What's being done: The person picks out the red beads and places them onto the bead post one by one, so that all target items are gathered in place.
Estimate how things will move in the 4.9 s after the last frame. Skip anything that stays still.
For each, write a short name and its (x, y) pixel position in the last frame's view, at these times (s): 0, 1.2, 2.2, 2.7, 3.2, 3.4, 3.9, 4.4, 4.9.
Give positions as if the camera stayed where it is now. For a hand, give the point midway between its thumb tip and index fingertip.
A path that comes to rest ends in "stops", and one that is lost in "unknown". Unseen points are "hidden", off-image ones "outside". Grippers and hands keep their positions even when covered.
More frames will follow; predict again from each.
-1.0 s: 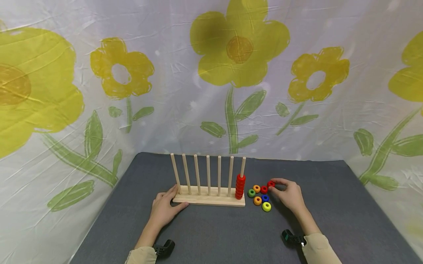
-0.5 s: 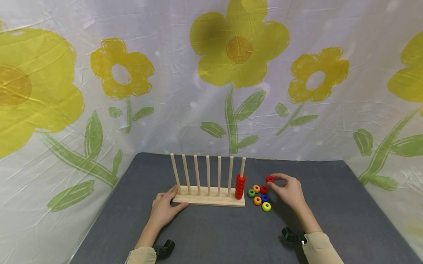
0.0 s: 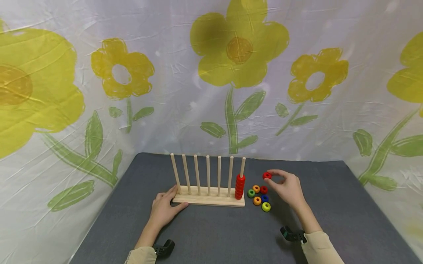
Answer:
red ring bead: (267, 176) (259, 170) (253, 165) (248, 160) (246, 156) (245, 156) (244, 158) (244, 159) (242, 174)
right hand: (259, 175) (252, 169) (246, 165) (242, 160) (239, 157) (238, 156) (237, 158) stops

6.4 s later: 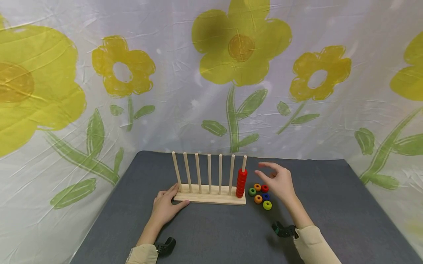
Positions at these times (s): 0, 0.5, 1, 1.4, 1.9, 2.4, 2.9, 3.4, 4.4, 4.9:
red ring bead: (265, 188) (265, 188) (265, 188) (265, 188) (265, 188) (265, 188) (265, 188) (266, 187) (265, 178) (263, 176)
right hand: (250, 167) (255, 173) (258, 178) (258, 181) (259, 184) (260, 186) (260, 186) (260, 185) (259, 177) (258, 176)

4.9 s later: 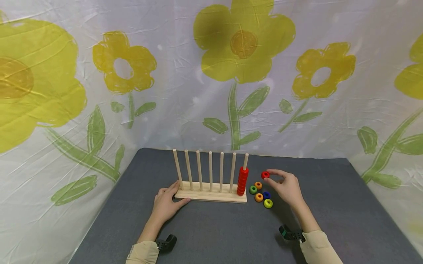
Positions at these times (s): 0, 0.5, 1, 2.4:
red ring bead: (265, 175) (264, 170) (261, 166) (247, 154)
right hand: (259, 174) (257, 170) (255, 165) (241, 154)

